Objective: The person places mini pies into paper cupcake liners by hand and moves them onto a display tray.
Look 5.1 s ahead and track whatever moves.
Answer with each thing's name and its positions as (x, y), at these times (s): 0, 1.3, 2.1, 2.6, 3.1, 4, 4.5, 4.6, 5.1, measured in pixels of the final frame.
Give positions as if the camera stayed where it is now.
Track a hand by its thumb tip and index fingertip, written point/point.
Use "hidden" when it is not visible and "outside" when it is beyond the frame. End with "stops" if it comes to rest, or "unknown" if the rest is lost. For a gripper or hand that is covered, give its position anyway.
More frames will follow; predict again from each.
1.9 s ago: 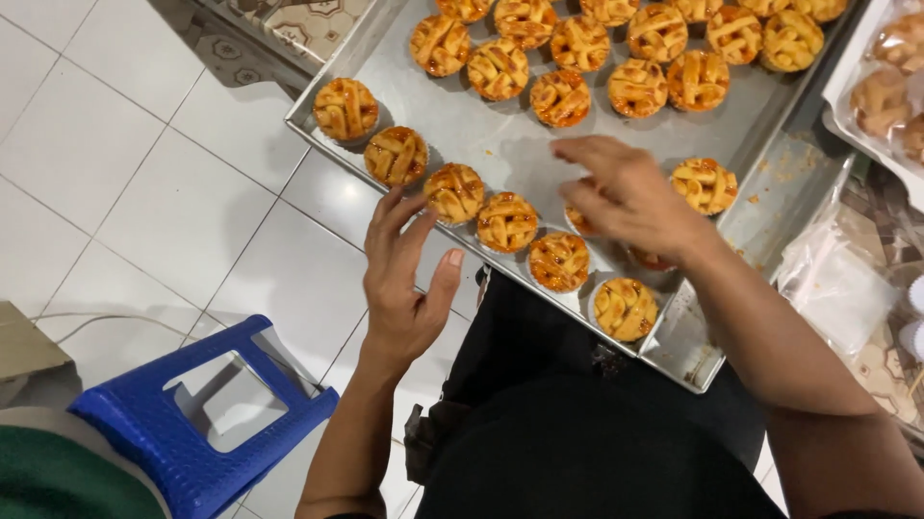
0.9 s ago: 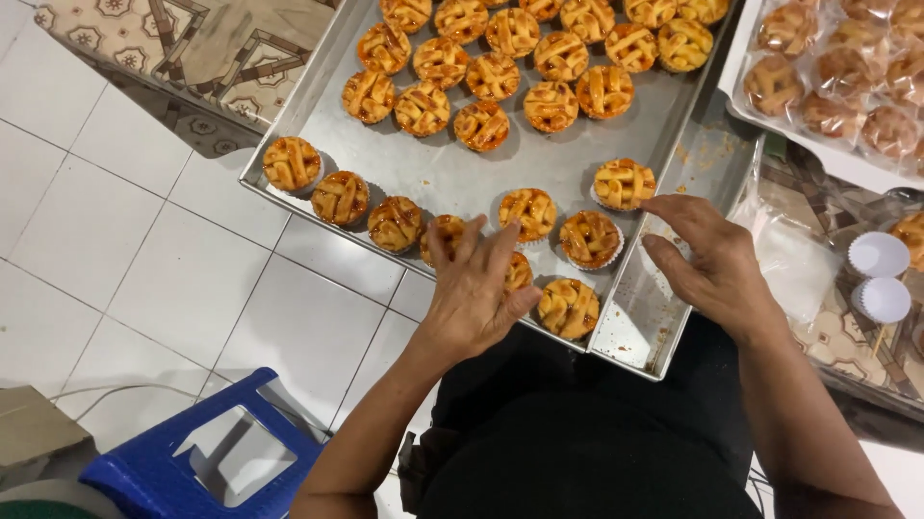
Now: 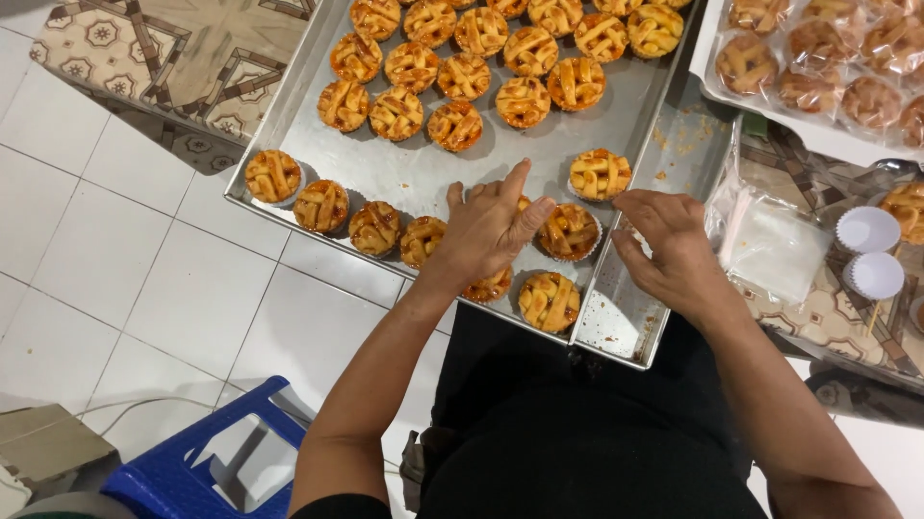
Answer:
lattice mini pie in paper liner: (567, 231) (564, 230) (580, 243) (576, 254) (585, 256) (581, 271) (574, 235) (577, 232) (567, 232)
left hand: (548, 204)/(526, 165) (498, 222)/(494, 191) (539, 242)/(560, 243) (549, 255)/(553, 238) (557, 266)/(560, 247) (538, 251)/(539, 275) (541, 228)/(558, 221) (532, 230)/(534, 214) (485, 243)/(493, 226)
right hand: (617, 230)/(614, 204) (548, 253)/(576, 198) (577, 270)/(582, 201) (575, 288)/(579, 212) (592, 296)/(591, 212) (566, 307)/(583, 228) (559, 257)/(574, 195) (559, 256)/(572, 193) (550, 262)/(565, 194)

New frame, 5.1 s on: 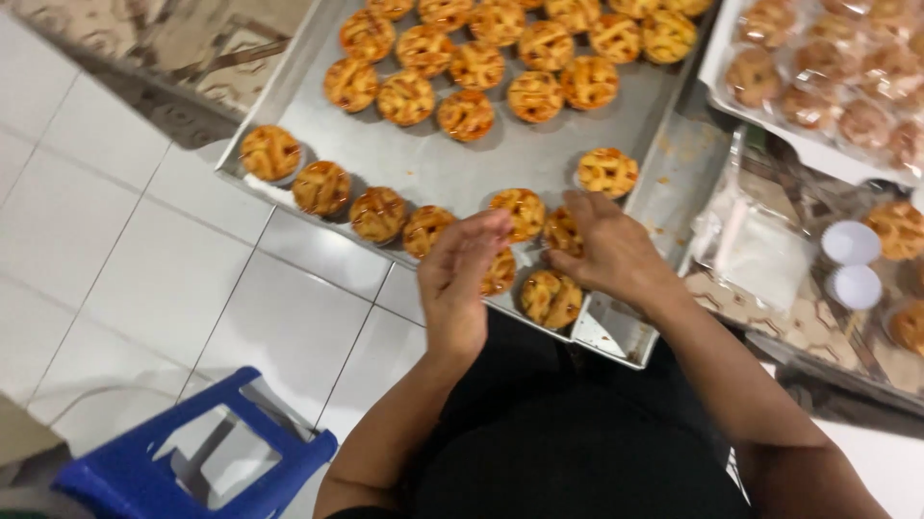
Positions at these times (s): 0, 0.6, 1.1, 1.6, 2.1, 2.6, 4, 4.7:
lattice mini pie in paper liner: (566, 231) (593, 237) stops
stack of white paper liners: (855, 285) (843, 235) (841, 244) (696, 302) (727, 326) (718, 338) (776, 297) (741, 307)
white paper liner: hidden hidden hidden hidden hidden hidden (679, 202) (771, 348)
left hand: (495, 236)/(502, 219) (498, 247)/(515, 235) (600, 284)/(615, 267) (689, 322)/(672, 326) (726, 337)/(713, 344) (725, 340)/(710, 341) (592, 193)/(589, 207) (603, 187)/(593, 190)
right hand: (549, 260)/(566, 193) (817, 230)/(854, 216) (847, 241)/(833, 253) (752, 302)/(721, 269) (738, 341)/(724, 301) (741, 354)/(724, 310) (804, 316)/(800, 276) (770, 325)/(758, 278)

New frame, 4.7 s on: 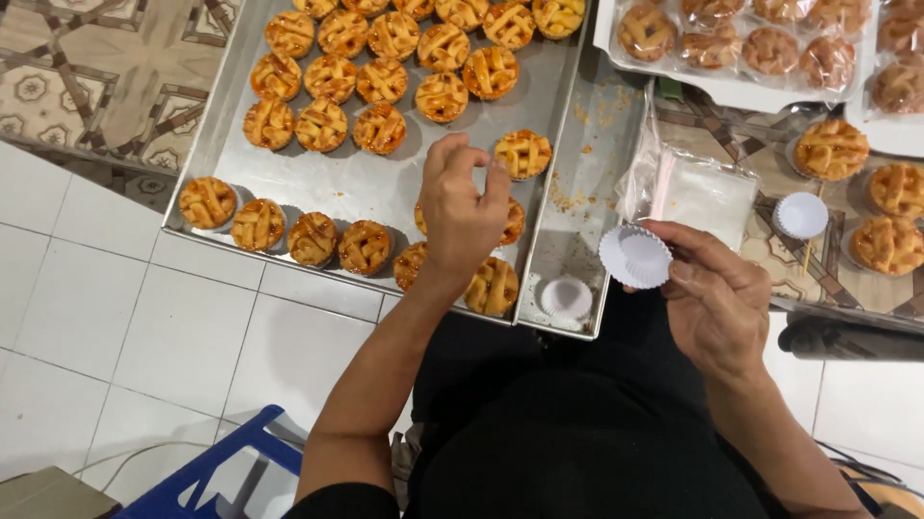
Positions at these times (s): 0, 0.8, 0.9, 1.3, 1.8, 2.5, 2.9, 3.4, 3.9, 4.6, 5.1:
stack of white paper liners: (635, 257) (620, 291) (621, 293) (633, 290) (635, 278) (674, 235) (644, 254) (641, 288) stops
white paper liner: hidden hidden hidden hidden hidden (576, 237) (569, 234) (556, 229) stops
left hand: (496, 167)/(488, 171) (631, 289)/(578, 247) (631, 292)/(579, 247) (631, 292)/(581, 235) (622, 286)/(616, 269) (587, 239)/(568, 247) (625, 279)/(629, 265) (643, 297)/(635, 283) (645, 299)/(636, 279) (643, 298)/(635, 276) (630, 290)/(629, 295)
right hand: (674, 269)/(659, 225) (658, 325)/(653, 265) (664, 329)/(655, 266) (681, 326)/(664, 262) (658, 318)/(663, 260) (714, 252)/(705, 205) (685, 281)/(678, 227) (675, 328)/(670, 268) (677, 328)/(675, 269) (682, 327)/(676, 263) (656, 306)/(640, 251)

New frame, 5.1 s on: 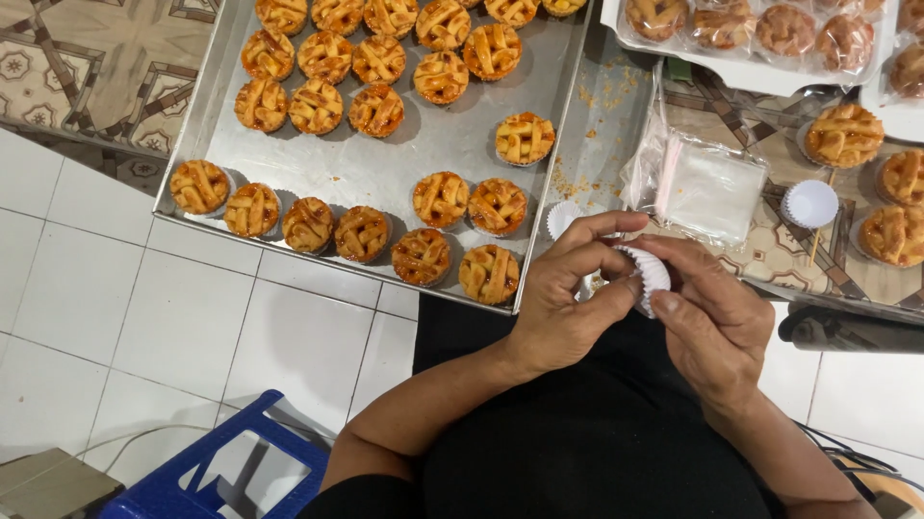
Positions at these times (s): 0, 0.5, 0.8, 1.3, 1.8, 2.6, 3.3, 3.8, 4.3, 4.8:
stack of white paper liners: (648, 277) (662, 263) (684, 245) (678, 246) (646, 259) (626, 279) (631, 277) (639, 278) (665, 250) (674, 249)
white paper liner: hidden (640, 278) (614, 258) (577, 237) (579, 264) hidden hidden hidden hidden hidden
white paper liner: hidden hidden hidden hidden hidden hidden hidden hidden (586, 259) (577, 195)
left hand: (637, 282)/(637, 287) (633, 283)/(621, 293) (582, 264)/(569, 273) (572, 251)/(562, 262) (610, 265)/(597, 257) (641, 271)/(618, 238) (626, 266)/(603, 247) (619, 267)/(618, 271) (568, 257)/(567, 264) (585, 208)/(579, 182)
right hand: (663, 298)/(648, 241) (661, 289)/(665, 231) (712, 260)/(704, 206) (704, 258)/(689, 208) (675, 272)/(658, 218) (658, 300)/(633, 234) (666, 300)/(642, 234) (656, 305)/(636, 237) (695, 264)/(674, 210) (707, 262)/(683, 208)

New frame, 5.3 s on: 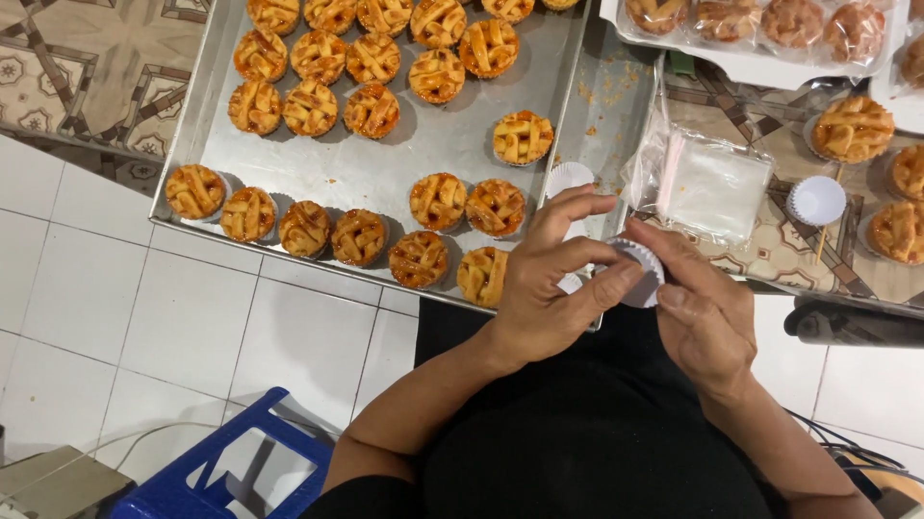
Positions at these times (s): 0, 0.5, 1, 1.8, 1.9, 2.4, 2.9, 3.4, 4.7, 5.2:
stack of white paper liners: (637, 271) (639, 277) (639, 277) (631, 268) (635, 267) (638, 262) (641, 267) (647, 274) (656, 279) (646, 295)
white paper liner: hidden hidden hidden hidden hidden (615, 278) (619, 272) (622, 282) (639, 324) (613, 333)
left hand: (633, 271)/(629, 263) (633, 272)/(632, 264) (625, 276)/(626, 271) (625, 260)/(617, 276) (624, 261)/(614, 276) (611, 267)/(603, 278) (623, 273)/(626, 263) (613, 274)/(618, 278) (651, 329)/(648, 303) (641, 321)/(618, 315)
right hand: (668, 296)/(644, 232) (663, 306)/(640, 234) (663, 299)/(638, 234) (640, 298)/(627, 230) (643, 287)/(627, 227) (638, 284)/(637, 225) (642, 292)/(634, 234) (653, 296)/(639, 235) (680, 306)/(644, 247) (658, 324)/(632, 261)

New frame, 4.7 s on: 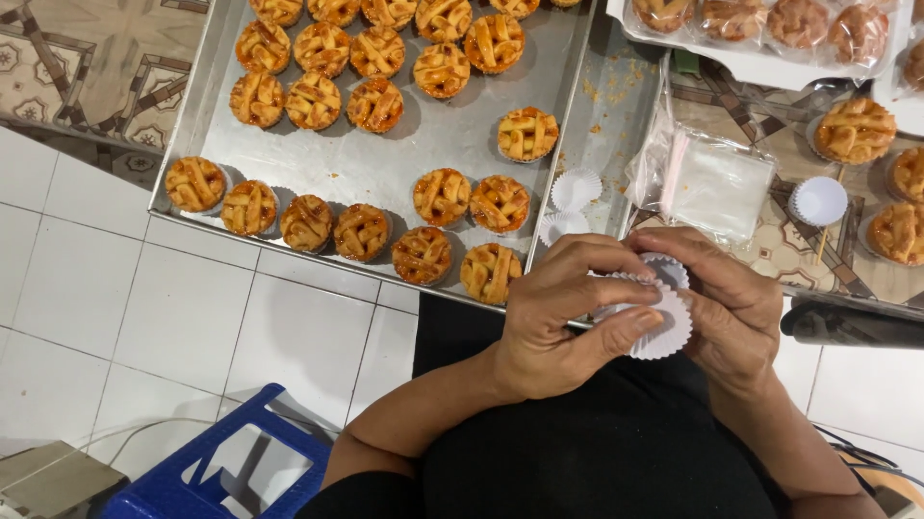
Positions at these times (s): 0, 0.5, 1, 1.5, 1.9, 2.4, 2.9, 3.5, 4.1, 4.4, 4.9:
stack of white paper liners: (663, 274) (654, 289) (655, 294) (659, 297) (664, 296) (652, 295) (637, 296) (644, 299) (641, 296) (640, 234) (568, 167)
white paper liner: (648, 317) (622, 327) (620, 326) (615, 323) (626, 325) (578, 319) (539, 316) (547, 338) (549, 343) (553, 343) (552, 314)
left hand: (660, 323)/(658, 297) (650, 314)/(627, 309) (642, 308)/(629, 309) (673, 335)/(629, 325) (642, 323)/(641, 302) (577, 293)/(567, 276) (564, 300)/(574, 283) (585, 338)/(579, 301) (572, 341)/(568, 332) (579, 342)/(566, 318) (574, 320)/(573, 311)
right hand: (687, 301)/(651, 242) (665, 318)/(640, 255) (668, 321)/(648, 258) (677, 329)/(651, 263) (680, 332)/(653, 260) (677, 317)/(651, 254) (676, 317)/(644, 252) (680, 324)/(648, 256) (677, 312)/(647, 251) (661, 231)/(654, 190) (619, 182)/(619, 132)

